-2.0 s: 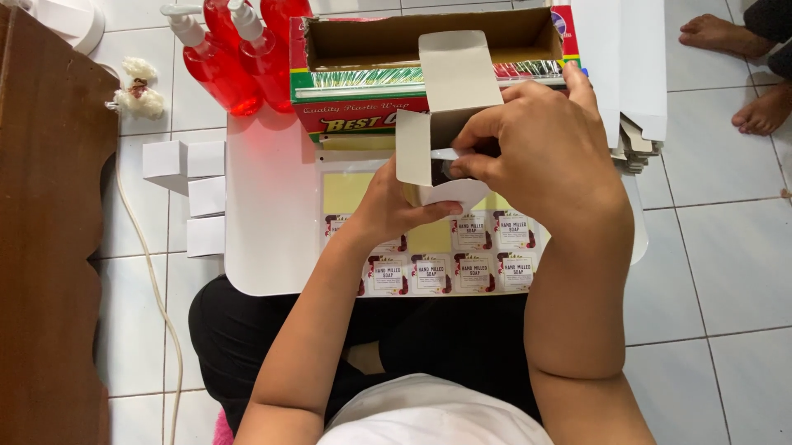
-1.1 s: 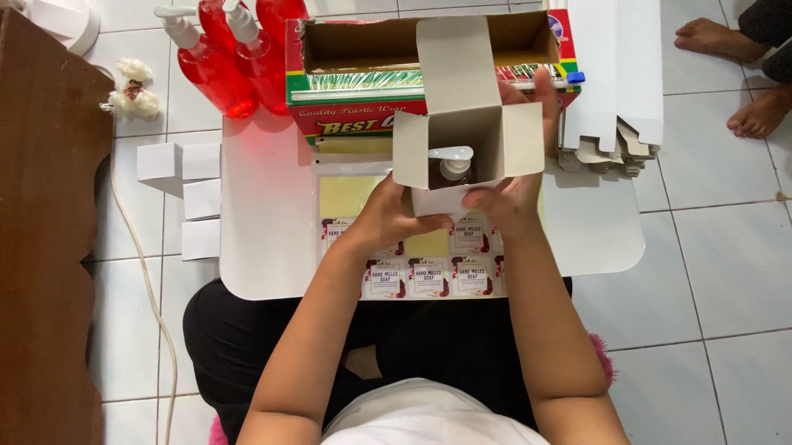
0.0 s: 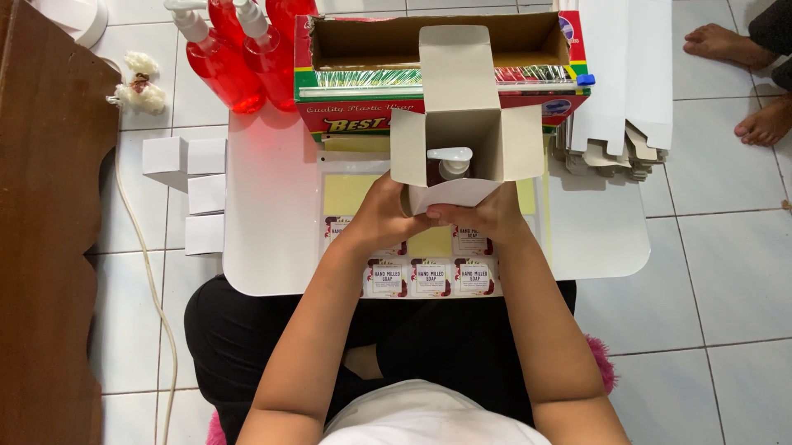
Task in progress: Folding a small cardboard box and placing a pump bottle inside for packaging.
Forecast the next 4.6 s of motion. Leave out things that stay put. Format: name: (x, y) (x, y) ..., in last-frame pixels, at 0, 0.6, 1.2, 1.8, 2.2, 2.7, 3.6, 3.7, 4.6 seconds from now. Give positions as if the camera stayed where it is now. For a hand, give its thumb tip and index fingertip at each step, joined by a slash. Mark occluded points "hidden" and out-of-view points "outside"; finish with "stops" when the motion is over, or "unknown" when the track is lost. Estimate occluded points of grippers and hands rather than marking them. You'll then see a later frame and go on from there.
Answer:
left hand: (447, 224)/(442, 172) (417, 220)/(404, 134) (462, 196)/(444, 142) (453, 213)/(451, 144) (444, 198)/(445, 142) (445, 163)/(443, 142) (439, 131)/(431, 78) (433, 125)/(433, 76) (428, 168)/(453, 146)
right hand: (435, 220)/(444, 191) (424, 212)/(438, 186) (429, 220)/(445, 148) (470, 211)/(540, 125) (493, 205)/(483, 134) (493, 148)/(488, 141) (489, 119)/(509, 64) (505, 105)/(516, 57) (506, 178)/(495, 153)

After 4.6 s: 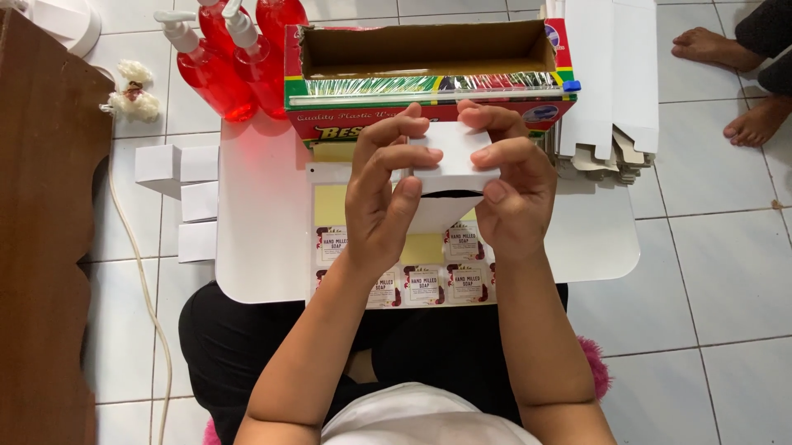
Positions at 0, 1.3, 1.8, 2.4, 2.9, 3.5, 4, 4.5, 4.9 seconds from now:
left hand: (411, 178)/(436, 155) (405, 188)/(433, 191) (402, 191)/(432, 194) (427, 207)/(433, 198) (428, 206)/(427, 200) (431, 206)/(435, 180) (424, 231)/(404, 152) (419, 240)/(407, 175) (433, 231)/(395, 160)
right hand: (489, 185)/(478, 162) (478, 200)/(469, 192) (474, 206)/(464, 199) (460, 214)/(459, 200) (452, 207)/(453, 196) (439, 210)/(454, 174) (427, 230)/(446, 166) (420, 236)/(429, 205) (422, 232)/(421, 210)

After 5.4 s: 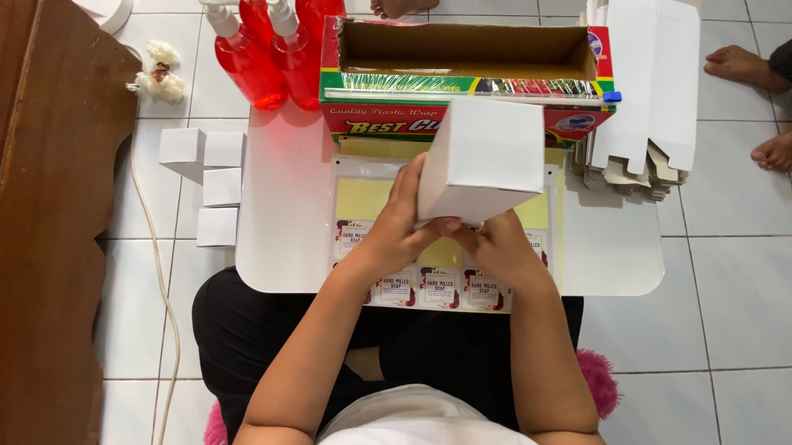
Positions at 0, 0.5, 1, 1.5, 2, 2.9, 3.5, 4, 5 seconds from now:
small white cardboard box: (484, 158) (422, 158) (316, 156) (188, 148) (77, 147) (118, 176) (175, 193) (191, 192) (179, 185)
left hand: (462, 225)/(433, 151) (401, 224)/(375, 148) (349, 217)/(267, 142) (249, 199)/(170, 144) (168, 186)/(95, 154) (179, 203)/(128, 177) (219, 225)/(186, 202) (236, 222)/(208, 201) (173, 185)/(159, 157)
right hand: (445, 223)/(442, 197) (414, 215)/(444, 132) (285, 209)/(332, 115) (154, 201)/(182, 114) (75, 189)/(63, 106) (127, 201)/(98, 145) (178, 209)/(162, 164) (203, 200)/(185, 169) (199, 204)/(185, 167)

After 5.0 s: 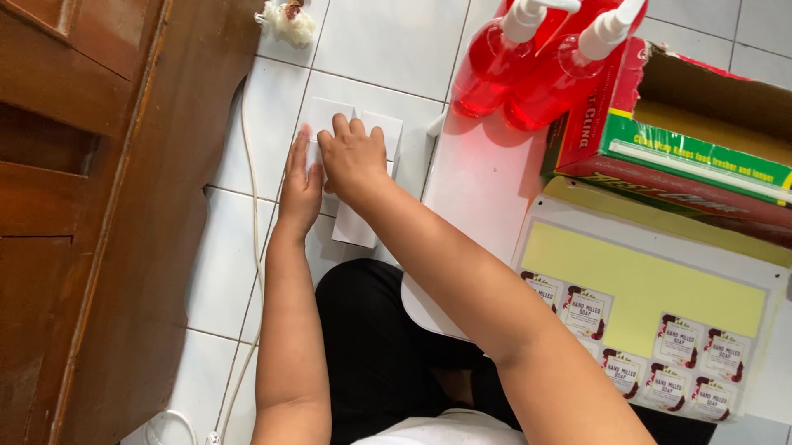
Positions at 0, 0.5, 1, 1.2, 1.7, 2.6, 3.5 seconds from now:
left hand: (317, 164)/(309, 129) (327, 164)/(329, 141) (458, 180)/(482, 167) (547, 232)/(569, 217) (578, 252)/(594, 248) (579, 263)/(588, 257) (596, 260)/(610, 256)
right hand: (335, 190)/(330, 144) (345, 173)/(336, 153) (469, 218)/(474, 167) (599, 250)/(610, 223) (656, 276)/(661, 259) (640, 285)/(651, 257) (592, 301)/(615, 275)

